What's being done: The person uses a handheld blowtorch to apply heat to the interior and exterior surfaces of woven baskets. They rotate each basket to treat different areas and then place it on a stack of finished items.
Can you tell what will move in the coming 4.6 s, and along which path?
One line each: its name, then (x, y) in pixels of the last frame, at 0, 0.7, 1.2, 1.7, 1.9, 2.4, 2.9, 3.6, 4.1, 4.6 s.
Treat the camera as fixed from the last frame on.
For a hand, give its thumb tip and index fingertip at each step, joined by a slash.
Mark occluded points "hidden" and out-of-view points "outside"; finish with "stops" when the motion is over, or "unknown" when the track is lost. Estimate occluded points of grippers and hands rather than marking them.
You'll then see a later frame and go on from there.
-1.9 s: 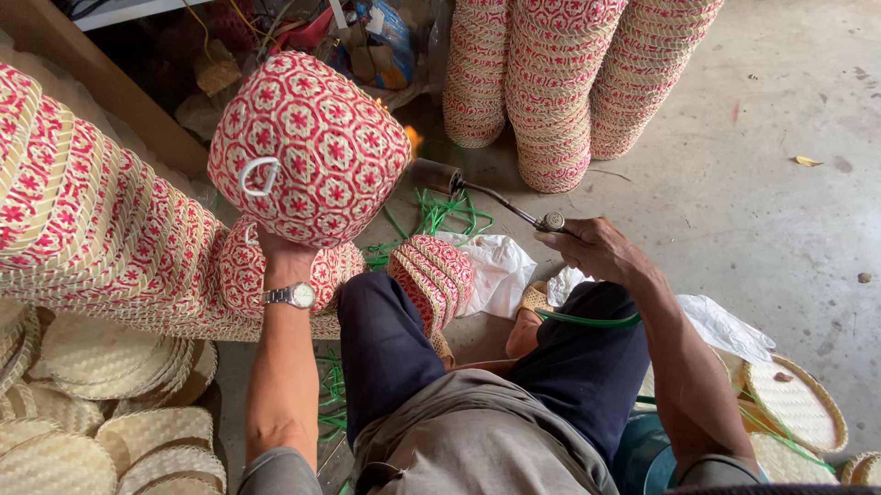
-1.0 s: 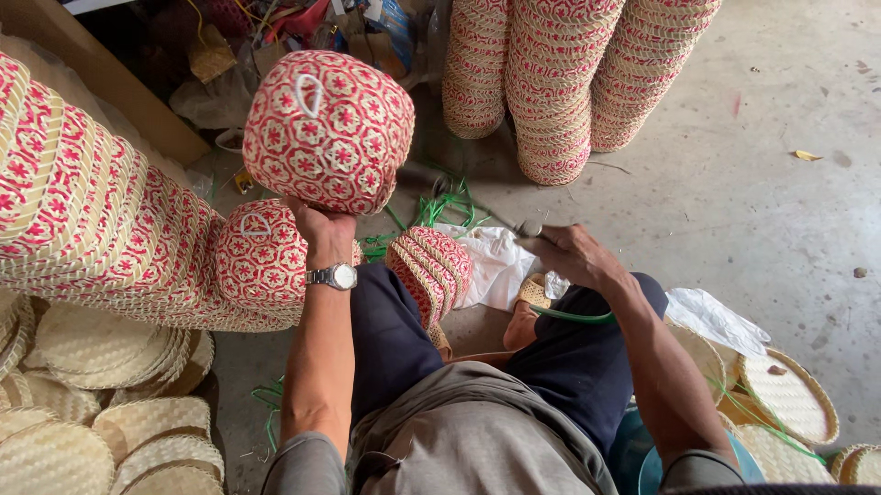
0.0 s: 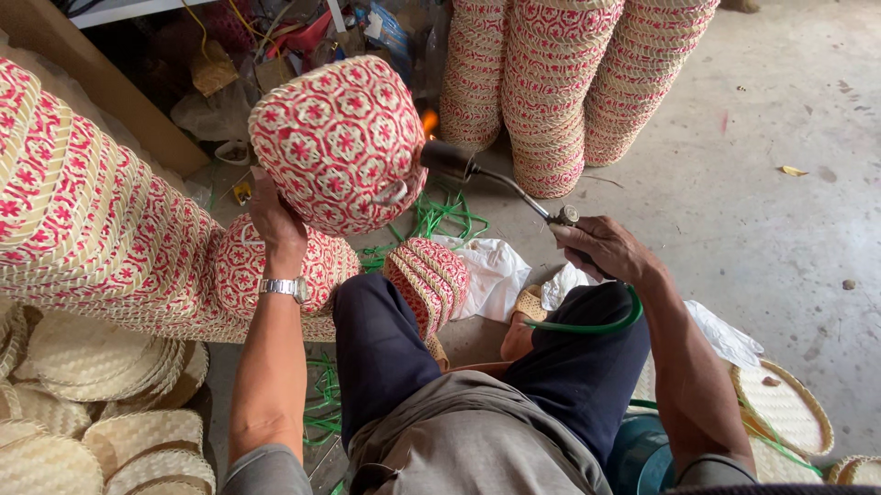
handheld gas blowtorch: (530, 199) (519, 193) (503, 202) (518, 199) (508, 194) (493, 213) (495, 234) (496, 232) (541, 190) (528, 195)
red-patterned woven basket with white loop: (337, 144) (368, 177) (372, 183) (368, 177) (383, 179) (377, 175) (347, 166) (349, 159) (356, 167) (348, 167)
left hand: (253, 174)/(281, 160) (312, 183)/(316, 200) (329, 180)/(334, 199) (308, 189)/(318, 206) (345, 203)/(359, 211) (352, 203)/(359, 195) (309, 195)/(318, 183) (290, 196)/(300, 180) (288, 181)/(293, 174) (365, 212)/(363, 205)
right hand: (553, 227)/(565, 252) (551, 217)/(566, 243) (534, 230)/(562, 256) (545, 225)/(568, 253) (532, 222)/(553, 245) (522, 240)/(544, 256) (526, 250)/(545, 272) (540, 251)/(554, 271) (569, 217)/(582, 245) (555, 221)/(581, 251)

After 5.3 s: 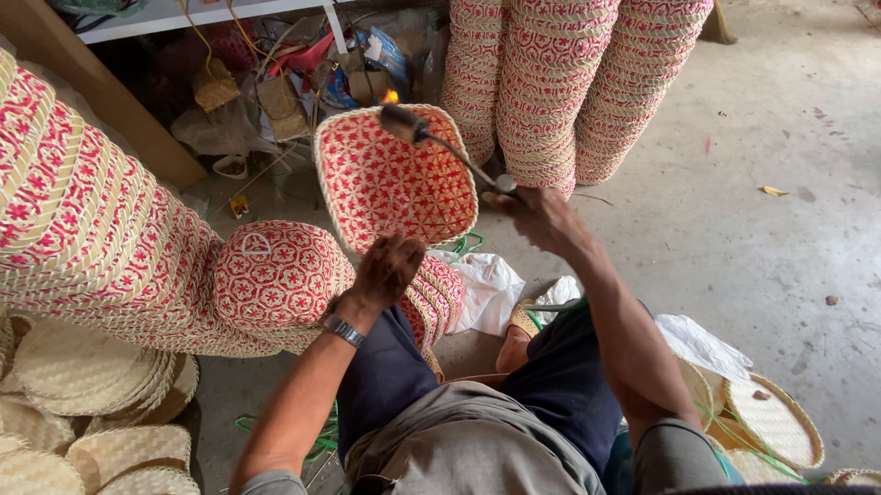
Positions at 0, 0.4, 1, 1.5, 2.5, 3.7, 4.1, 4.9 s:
handheld gas blowtorch: (471, 165) (510, 158) (518, 163) (471, 232) (463, 244) (461, 257) (453, 269) (492, 227)
red-patterned woven basket with white loop: (395, 177) (399, 185) (464, 271) (434, 241) (429, 221) (383, 190) stops
left hand: (413, 252)/(418, 247) (438, 259)/(438, 247) (406, 259)/(393, 232) (387, 267)/(380, 254) (392, 262)/(386, 255) (365, 267)/(364, 258) (358, 255)/(365, 263) (366, 255)/(370, 265)
right hand: (496, 202)/(497, 213) (487, 219)/(514, 226) (516, 217)/(541, 222) (504, 262)/(520, 264) (489, 271)/(508, 274) (480, 280)/(498, 283) (481, 288)/(500, 290) (507, 270)/(524, 276)

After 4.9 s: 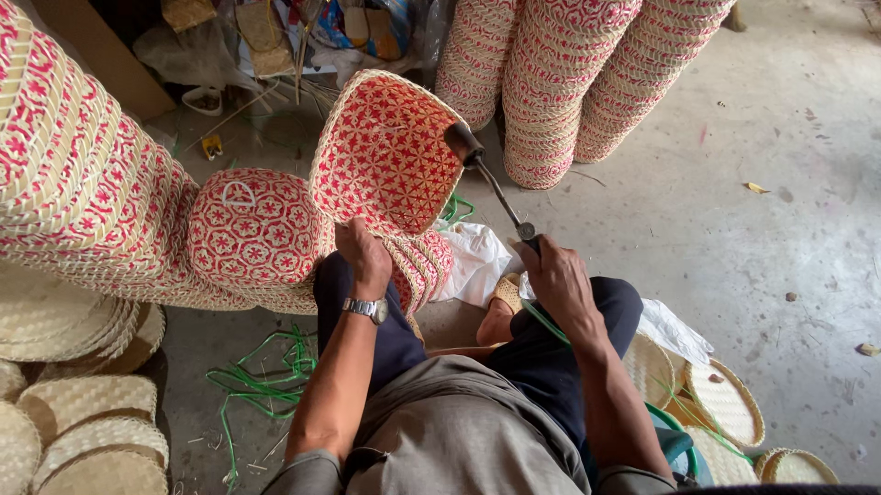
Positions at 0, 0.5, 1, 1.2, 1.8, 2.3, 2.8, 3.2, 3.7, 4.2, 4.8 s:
handheld gas blowtorch: (505, 203) (499, 228) (492, 238) (509, 204) (527, 184) (534, 180) (517, 189) (511, 200) (498, 209) (537, 200) (539, 210)
red-patterned woven basket with white loop: (387, 153) (375, 149) (358, 126) (359, 125) (380, 150) (387, 166) (429, 172) (435, 176) (429, 168) (413, 174) (398, 166)
left hand: (364, 219)/(366, 230) (341, 203)/(340, 207) (338, 193)/(334, 189) (337, 193)/(332, 186) (331, 183)/(333, 186) (332, 169)/(338, 176) (374, 172)/(372, 192) (383, 180)/(380, 189) (375, 183)/(377, 182) (370, 140)/(367, 127) (403, 134)/(389, 109)
right hand: (517, 251)/(532, 257) (526, 264)/(538, 271) (512, 268)/(526, 275) (527, 243)/(536, 250) (541, 218)/(560, 245) (549, 216)/(565, 248) (525, 224)/(540, 240) (521, 238)/(534, 245) (515, 243)/(526, 250) (568, 232)/(578, 260) (568, 241)/(584, 272)

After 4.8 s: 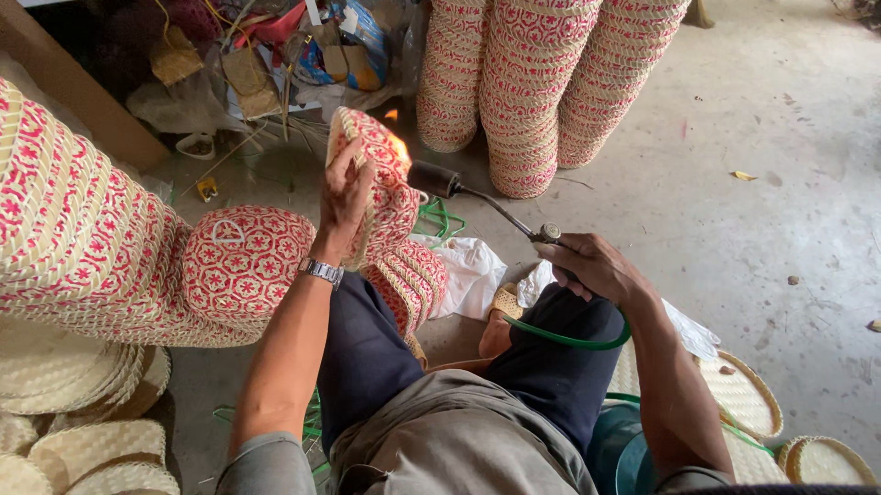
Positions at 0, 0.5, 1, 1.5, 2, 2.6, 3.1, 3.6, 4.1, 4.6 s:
handheld gas blowtorch: (511, 217) (517, 191) (529, 199) (499, 196) (472, 197) (484, 192) (488, 192) (483, 192) (483, 193) (498, 198)
red-patterned woven basket with white loop: (372, 187) (374, 194) (323, 148) (268, 167) (229, 248) (240, 246) (232, 243) (231, 249) (227, 247) (216, 251)
left hand: (373, 156)/(358, 133) (321, 185)/(328, 191) (248, 190)/(269, 169) (221, 226)/(234, 202) (222, 295)/(234, 294) (249, 221)/(197, 201) (197, 214)/(189, 208) (203, 229)/(195, 221) (188, 217)/(154, 206) (398, 263)/(400, 267)
right hand: (542, 245)/(562, 273) (546, 215)/(555, 243) (557, 223)/(558, 247) (526, 235)/(536, 260) (495, 234)/(499, 246) (506, 232)/(506, 243) (505, 229)/(505, 240) (502, 231)/(502, 245) (499, 228)/(505, 247) (493, 252)/(500, 254)

